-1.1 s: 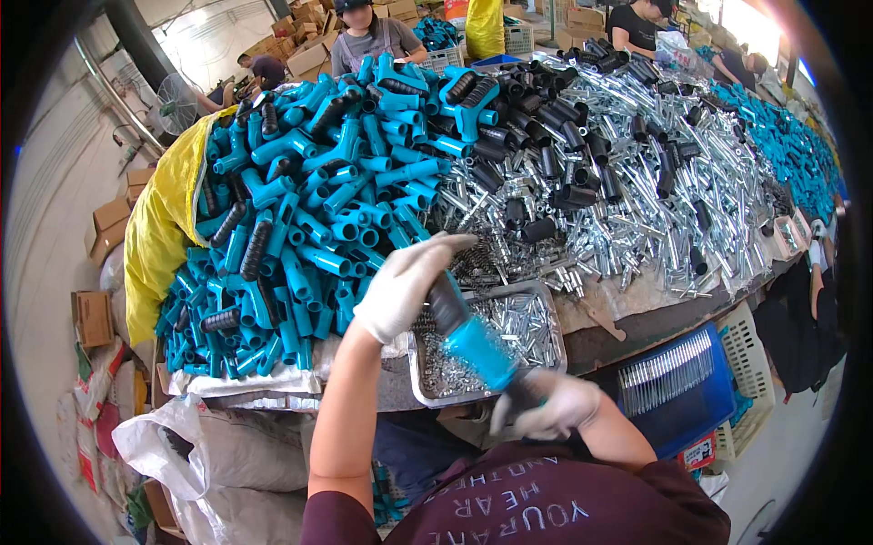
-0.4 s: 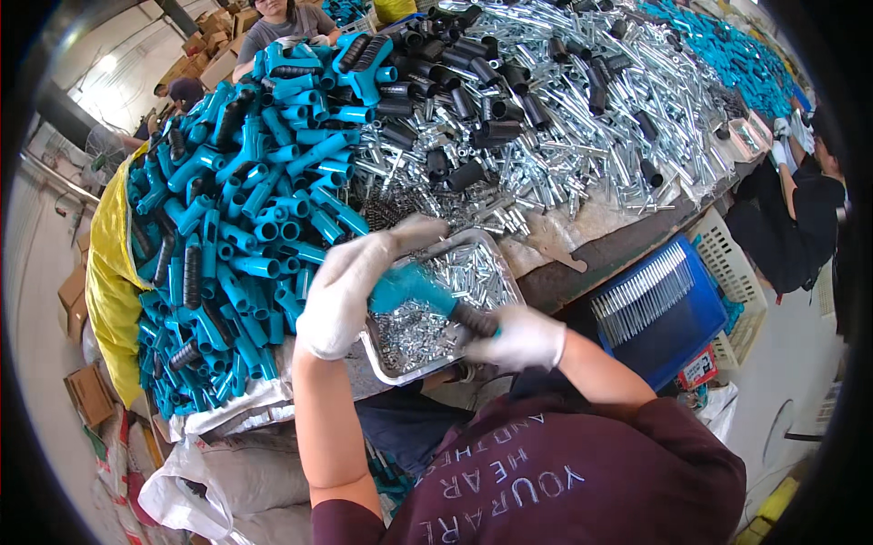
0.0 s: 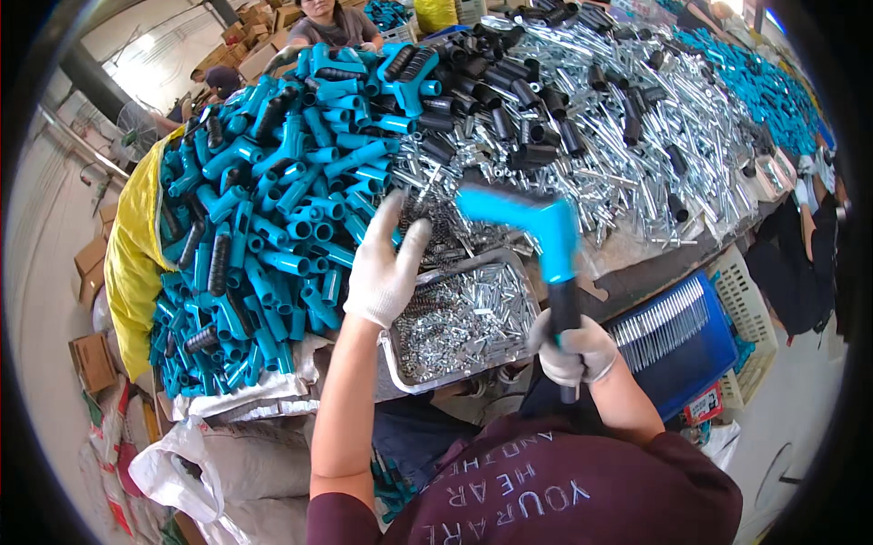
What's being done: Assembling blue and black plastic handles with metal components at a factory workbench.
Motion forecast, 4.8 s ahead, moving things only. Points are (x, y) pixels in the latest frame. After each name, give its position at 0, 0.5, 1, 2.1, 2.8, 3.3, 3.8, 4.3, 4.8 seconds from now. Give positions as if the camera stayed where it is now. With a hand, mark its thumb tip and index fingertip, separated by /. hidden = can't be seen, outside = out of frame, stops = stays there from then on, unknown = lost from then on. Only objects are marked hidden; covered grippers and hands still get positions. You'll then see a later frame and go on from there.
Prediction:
teal and black handle with metal tube: (559, 270) (522, 283) (656, 304) (619, 304) (608, 309) (598, 293) (600, 301) (600, 297) (600, 283)
small silver metal insert: hidden hidden hidden (494, 334) (480, 346) (472, 330) hidden hidden hidden
left hand: (428, 227)/(414, 201) (529, 202)/(534, 189) (536, 253)/(540, 243) (487, 333)/(482, 344) (484, 351)/(479, 349) (472, 345)/(470, 321) (464, 346)/(468, 314) (477, 347)/(474, 302) (478, 349)/(469, 294)
right hand: (555, 342)/(527, 346) (508, 338)/(510, 331) (614, 290)/(586, 279) (538, 333)/(533, 311) (533, 341)/(525, 318) (524, 320)/(517, 301) (510, 326)/(503, 320) (511, 321)/(507, 316) (517, 314)/(516, 318)

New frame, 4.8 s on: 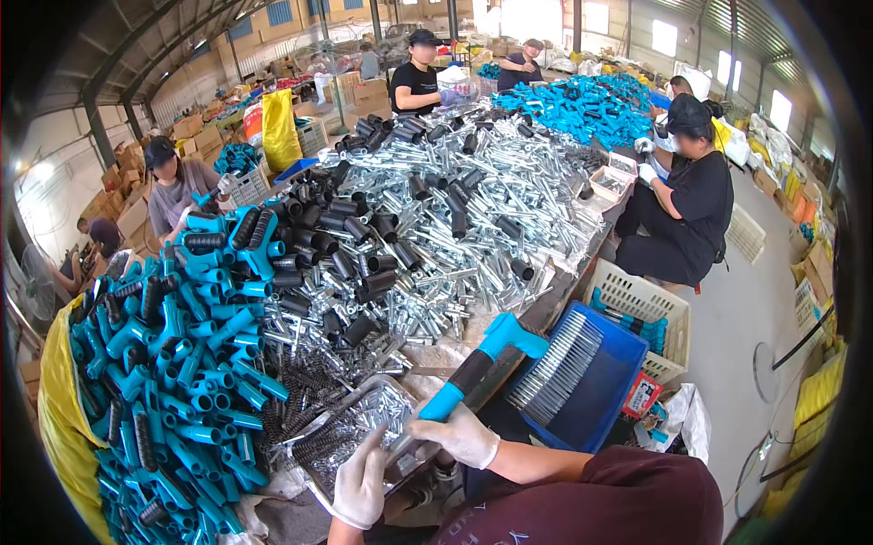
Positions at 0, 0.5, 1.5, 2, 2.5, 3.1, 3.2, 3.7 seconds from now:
teal and black handle with metal tube: (472, 371) (449, 370) (446, 408) (460, 413) (461, 469) (446, 474) (444, 477) hidden
left hand: (391, 463)/(364, 422) (430, 479)/(424, 480) (430, 479)/(422, 479) (447, 479)/(447, 477) (431, 501)/(418, 483) (392, 499)/(391, 493) (396, 498)/(392, 492) (394, 507)/(392, 501)
right hand: (410, 425)/(412, 428) (410, 450)/(415, 443) (407, 476)/(421, 467) (420, 479)/(431, 470) (487, 467)/(490, 464) (446, 483)/(450, 474) (443, 484)/(451, 476) (419, 502)/(422, 496)

